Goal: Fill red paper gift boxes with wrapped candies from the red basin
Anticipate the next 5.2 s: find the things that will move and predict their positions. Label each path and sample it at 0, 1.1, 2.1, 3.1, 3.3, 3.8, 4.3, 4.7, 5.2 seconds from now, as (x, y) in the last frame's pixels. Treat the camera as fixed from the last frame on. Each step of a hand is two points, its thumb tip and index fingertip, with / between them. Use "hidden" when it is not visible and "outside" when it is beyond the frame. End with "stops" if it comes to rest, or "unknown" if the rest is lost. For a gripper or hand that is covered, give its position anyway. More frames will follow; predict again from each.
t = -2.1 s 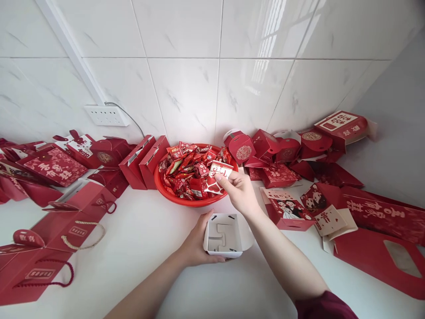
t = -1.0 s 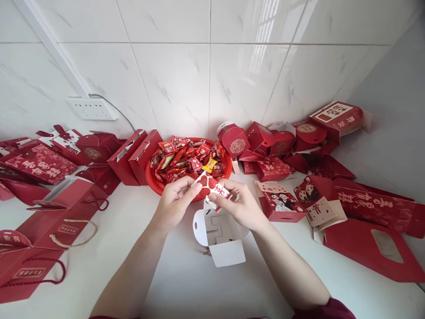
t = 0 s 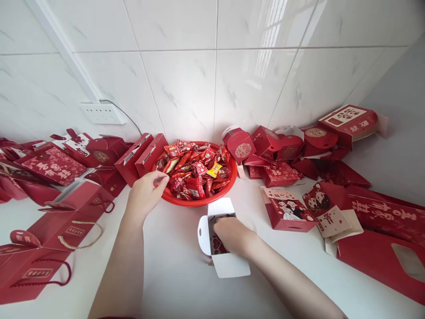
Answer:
red candy packet with round white emblem: hidden hidden hidden hidden (163, 178) (221, 192) (225, 213) (221, 226) (223, 226)
left hand: (168, 179)/(169, 180) (173, 177)/(175, 179) (174, 177)/(174, 179) (173, 182)/(173, 182) (168, 176)/(169, 178) (213, 190)/(209, 196) (213, 203)/(212, 207) (196, 189)/(196, 191) (202, 201)/(205, 204)

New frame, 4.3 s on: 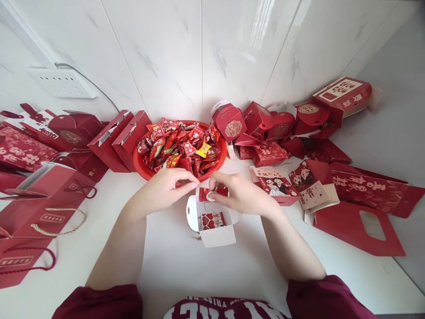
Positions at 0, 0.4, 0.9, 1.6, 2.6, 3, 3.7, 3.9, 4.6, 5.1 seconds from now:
small red gift box with tan rope handles: (213, 217) (213, 217) (213, 217) (213, 217) (213, 217) (213, 217) (213, 217) (217, 214) (225, 216) (222, 219)
red candy packet with round white emblem: (211, 193) (207, 207) (210, 207) (210, 207) (210, 207) (210, 207) (210, 207) (210, 207) hidden hidden
small red and white wrapped candy: hidden hidden hidden hidden (205, 160) (216, 203) (216, 203) (216, 203) hidden hidden
left hand: (197, 184)/(197, 189) (180, 170)/(180, 173) (187, 183)/(191, 186) (186, 183)/(190, 187) (187, 183)/(191, 187) (188, 182)/(190, 186) (205, 233)/(192, 196) (208, 233)/(190, 193) (211, 245)/(212, 209) (206, 226)/(212, 220)
right hand: (213, 196)/(211, 194) (211, 202)/(209, 205) (223, 158)/(219, 163) (194, 145)/(190, 142) (207, 164)/(213, 161) (225, 194)/(223, 196) (242, 228)/(244, 190) (236, 255)/(237, 197) (234, 218)/(239, 188) (233, 221)/(224, 211)

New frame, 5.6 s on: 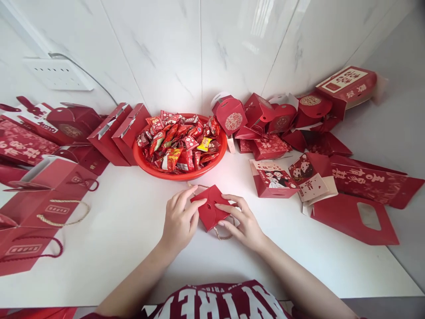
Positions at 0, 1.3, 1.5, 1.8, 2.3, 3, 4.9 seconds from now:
small red gift box with tan rope handles: (211, 208) (140, 218) (141, 220) (143, 214) (138, 203) (135, 205) (70, 155)
left hand: (196, 207)/(206, 200) (116, 234)/(137, 212) (134, 216)/(128, 196) (153, 212)/(144, 190) (146, 205)/(144, 183) (141, 206)/(133, 184) (78, 130)/(42, 124)
right hand: (221, 221)/(217, 205) (222, 239)/(211, 237) (222, 238)/(211, 236) (223, 236)/(212, 234) (222, 233)/(212, 231) (223, 231)/(213, 228) (221, 228)/(212, 227)

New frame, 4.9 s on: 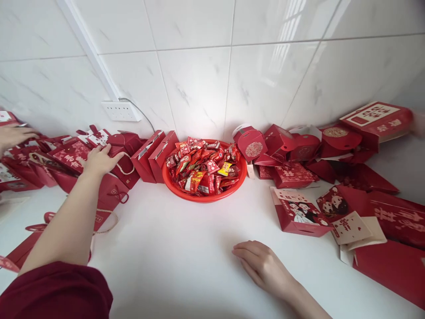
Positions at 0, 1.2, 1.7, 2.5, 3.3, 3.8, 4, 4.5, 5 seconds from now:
small red gift box with gold emblem and dark red cord handles: (250, 144) (250, 144) (251, 140) (241, 232) (232, 235) (235, 239) (237, 240) (237, 243) (237, 235)
right hand: (244, 259)/(233, 256) (264, 202)/(257, 199) (261, 139)/(254, 129) (278, 229)/(264, 235) (258, 242)/(247, 240) (254, 245)/(248, 235) (251, 256)/(248, 233) (250, 266)/(248, 249) (251, 256)/(248, 254)

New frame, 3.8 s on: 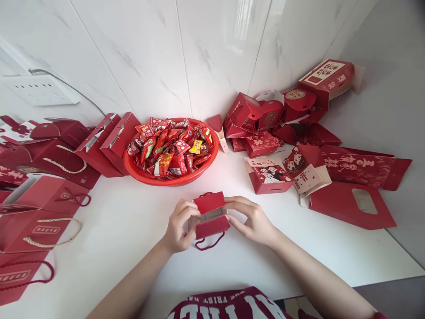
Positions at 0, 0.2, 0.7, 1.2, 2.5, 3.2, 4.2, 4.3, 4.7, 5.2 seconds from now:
small red gift box with gold emblem and dark red cord handles: (211, 216) (213, 216) (214, 218) (213, 212) (217, 213) (214, 210) (206, 210) (206, 210) (204, 209) (203, 208)
left hand: (200, 222)/(200, 221) (205, 235)/(203, 223) (210, 239)/(203, 221) (211, 229)/(207, 230) (214, 232)/(208, 228) (213, 228)/(197, 185) unknown
right hand: (228, 217)/(221, 209) (225, 227)/(221, 207) (226, 236)/(223, 221) (226, 227)/(223, 226) (214, 195)/(208, 194) (210, 192)/(213, 198) (195, 144)/(198, 159) (192, 148)/(197, 163) (203, 152)/(205, 162) (205, 151)/(197, 154)

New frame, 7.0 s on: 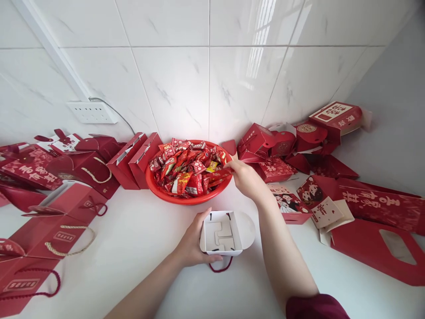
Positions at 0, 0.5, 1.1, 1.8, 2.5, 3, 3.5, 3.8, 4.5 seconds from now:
red candy packet with white dots: hidden hidden (199, 159) (222, 179) (216, 238) stops
right hand: (235, 171)/(223, 168) (229, 166)/(217, 166) (200, 164)/(195, 151) (219, 184)/(222, 186) (227, 236)/(227, 244) unknown

